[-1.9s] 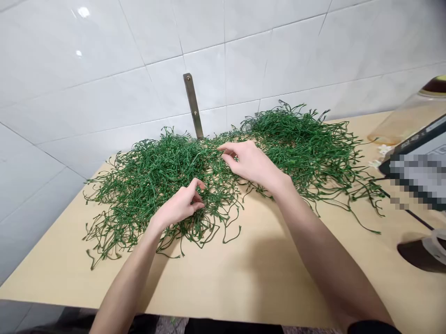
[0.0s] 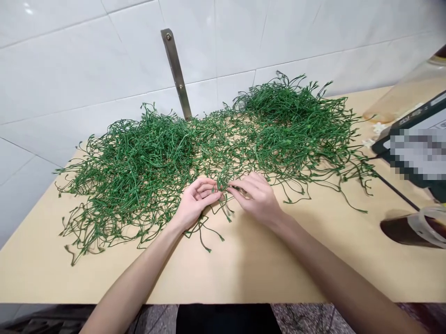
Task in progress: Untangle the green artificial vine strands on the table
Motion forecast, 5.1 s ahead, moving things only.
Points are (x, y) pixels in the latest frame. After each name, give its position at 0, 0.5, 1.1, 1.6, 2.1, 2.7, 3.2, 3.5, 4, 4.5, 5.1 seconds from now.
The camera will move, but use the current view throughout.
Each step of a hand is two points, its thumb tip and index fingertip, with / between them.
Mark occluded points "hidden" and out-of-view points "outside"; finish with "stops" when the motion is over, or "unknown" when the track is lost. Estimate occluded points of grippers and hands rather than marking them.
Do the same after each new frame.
small tangle of green vine strands: (223, 190) (220, 196) stops
left hand: (221, 196)/(214, 185) (219, 194)/(215, 182) (220, 194)/(211, 183) (224, 200)/(212, 187) (220, 204)/(215, 191) (222, 196)/(211, 189) (225, 198)/(216, 195) (216, 201)/(217, 204) (212, 202)/(214, 209) (218, 196)/(220, 191) (208, 198)/(216, 191)
right hand: (231, 187)/(229, 187) (222, 203)/(223, 204) (226, 190)/(225, 192) (224, 195)/(223, 198) (224, 194)/(222, 198) (227, 193)/(223, 198) (227, 194)/(222, 196) (226, 199)/(219, 201) (229, 197)/(218, 200) (226, 195)/(219, 193) (226, 197)/(222, 196)

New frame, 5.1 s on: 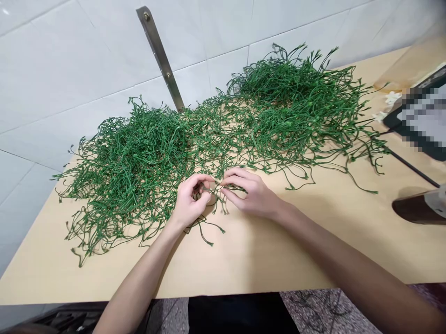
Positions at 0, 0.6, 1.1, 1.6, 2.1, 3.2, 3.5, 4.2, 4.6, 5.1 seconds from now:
left hand: (206, 192)/(214, 184) (194, 175)/(197, 176) (223, 192)/(220, 186) (212, 179)/(216, 186) (219, 191)/(220, 192) (218, 198)/(215, 195) (221, 197)/(219, 194) (218, 194)/(217, 197) (219, 198)/(220, 199) (218, 198)/(217, 201)

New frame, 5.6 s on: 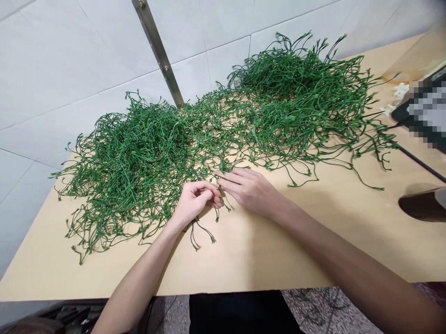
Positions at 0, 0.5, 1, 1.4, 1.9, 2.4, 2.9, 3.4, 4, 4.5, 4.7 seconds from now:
left hand: (213, 196)/(220, 198) (225, 193)/(221, 184) (217, 181)/(217, 185) (219, 191)/(216, 189) (216, 190)/(221, 186) (214, 185)/(216, 186) (216, 191)/(217, 190) (211, 196)/(212, 201) (212, 195)/(209, 201) (207, 188)/(216, 190) (221, 189)/(218, 189)
right hand: (225, 186)/(219, 186) (227, 184)/(218, 182) (228, 183)/(218, 182) (227, 184)/(218, 185) (227, 185)/(219, 185) (227, 183)/(217, 184) (229, 185)/(218, 186) (223, 190)/(217, 192) (222, 191)/(214, 193) (229, 182)/(218, 183) (227, 183)/(219, 183)

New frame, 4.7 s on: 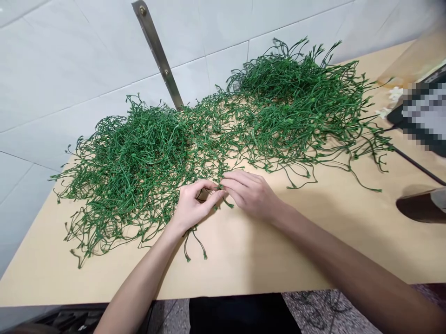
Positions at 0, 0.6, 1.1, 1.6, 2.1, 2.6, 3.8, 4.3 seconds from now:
left hand: (221, 191)/(218, 191) (213, 182)/(218, 184) (226, 195)/(219, 190) (216, 189)/(216, 182) (209, 177)/(209, 176) (220, 191)/(210, 173) (220, 190)/(221, 185) (214, 184)/(217, 183)

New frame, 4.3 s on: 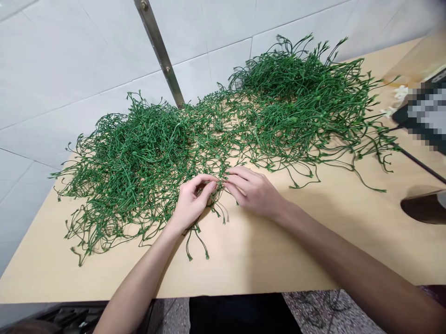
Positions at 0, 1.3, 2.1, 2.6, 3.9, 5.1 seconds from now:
left hand: (215, 182)/(219, 182) (218, 189)/(218, 189) (221, 189)/(222, 187) (214, 194)/(214, 205) (214, 183)/(220, 184) (220, 193)/(220, 197)
right hand: (226, 184)/(224, 183) (225, 186)/(225, 185) (227, 187)/(221, 190) (223, 192)/(222, 197) (228, 183)/(221, 183) (228, 187)/(223, 190)

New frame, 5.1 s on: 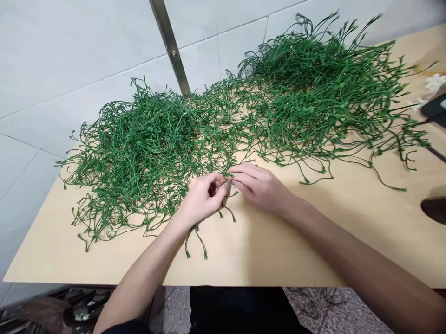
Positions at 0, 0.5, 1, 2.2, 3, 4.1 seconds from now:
small tangle of green vine strands: (227, 186) (225, 186) (224, 187) (227, 185) (225, 188) (224, 178)
left hand: (225, 186)/(225, 190) (222, 186)/(223, 190) (219, 187)/(217, 196) (225, 183)/(225, 185) (218, 185)/(223, 189) (224, 180)/(225, 169)
right hand: (235, 180)/(229, 183) (233, 181)/(226, 183) (231, 186)/(227, 190) (233, 179)/(232, 183) (231, 186)/(230, 190) (231, 179)/(226, 166)

